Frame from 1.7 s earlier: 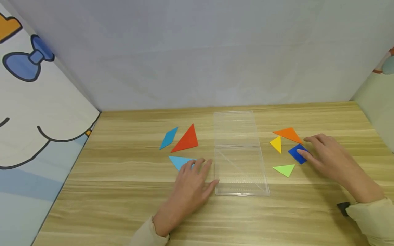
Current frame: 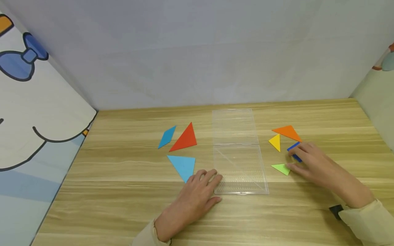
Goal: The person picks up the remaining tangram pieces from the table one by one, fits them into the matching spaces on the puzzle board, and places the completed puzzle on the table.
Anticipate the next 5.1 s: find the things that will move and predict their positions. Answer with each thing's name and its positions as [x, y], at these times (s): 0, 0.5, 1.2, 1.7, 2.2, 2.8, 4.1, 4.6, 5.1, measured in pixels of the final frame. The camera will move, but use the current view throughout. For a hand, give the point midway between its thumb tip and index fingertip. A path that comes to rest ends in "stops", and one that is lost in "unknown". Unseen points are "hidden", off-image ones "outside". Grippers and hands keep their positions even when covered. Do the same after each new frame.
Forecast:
right hand: [280, 159] [273, 164] [273, 164] [276, 166] [273, 164] [276, 164] [273, 165] [270, 164] [267, 163]

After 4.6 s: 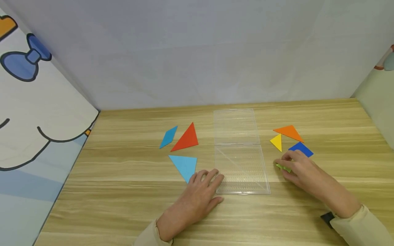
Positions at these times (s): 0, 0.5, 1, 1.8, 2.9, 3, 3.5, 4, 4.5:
small light green triangle: [285, 168] [281, 167] [277, 169] [271, 171] [267, 173] [267, 173] [266, 173] [265, 175] [264, 176]
right hand: [272, 164] [268, 163] [267, 166] [256, 170] [252, 174] stops

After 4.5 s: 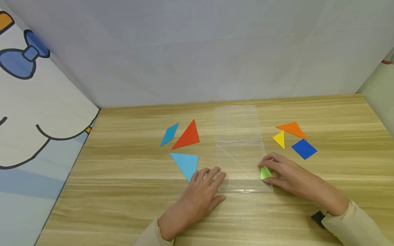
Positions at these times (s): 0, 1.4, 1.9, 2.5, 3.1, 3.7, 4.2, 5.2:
right hand: [255, 172] [257, 171] [257, 173] [257, 173] [262, 164] [274, 155] [285, 148] [294, 144]

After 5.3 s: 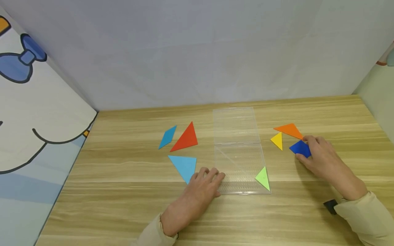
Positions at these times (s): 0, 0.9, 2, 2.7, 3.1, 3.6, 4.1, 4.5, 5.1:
dark blue square: [301, 150] [301, 151] [302, 154] [299, 152] [295, 151] [287, 153] [279, 156] [274, 156] [264, 157]
right hand: [292, 146] [290, 147] [288, 153] [285, 151] [282, 151] [275, 152] [268, 154] [262, 154] [254, 156]

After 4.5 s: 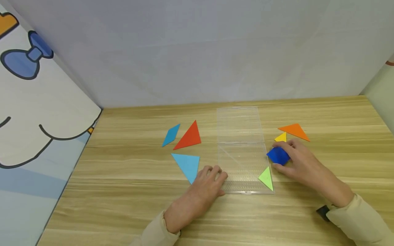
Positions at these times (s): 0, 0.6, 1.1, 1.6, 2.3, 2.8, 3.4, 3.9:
dark blue square: [279, 156] [270, 156] [264, 158] [259, 161] [257, 165] stops
right hand: [266, 154] [258, 155] [252, 157] [247, 159] [245, 163] stops

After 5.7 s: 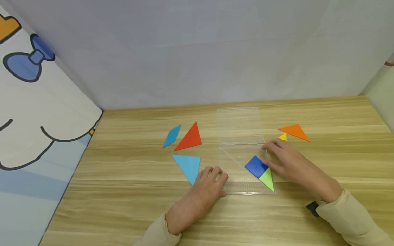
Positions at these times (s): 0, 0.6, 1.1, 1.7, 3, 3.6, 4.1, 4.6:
right hand: [256, 154] [267, 145] [271, 143] [271, 142] [269, 142] [274, 143] [277, 147] [274, 145]

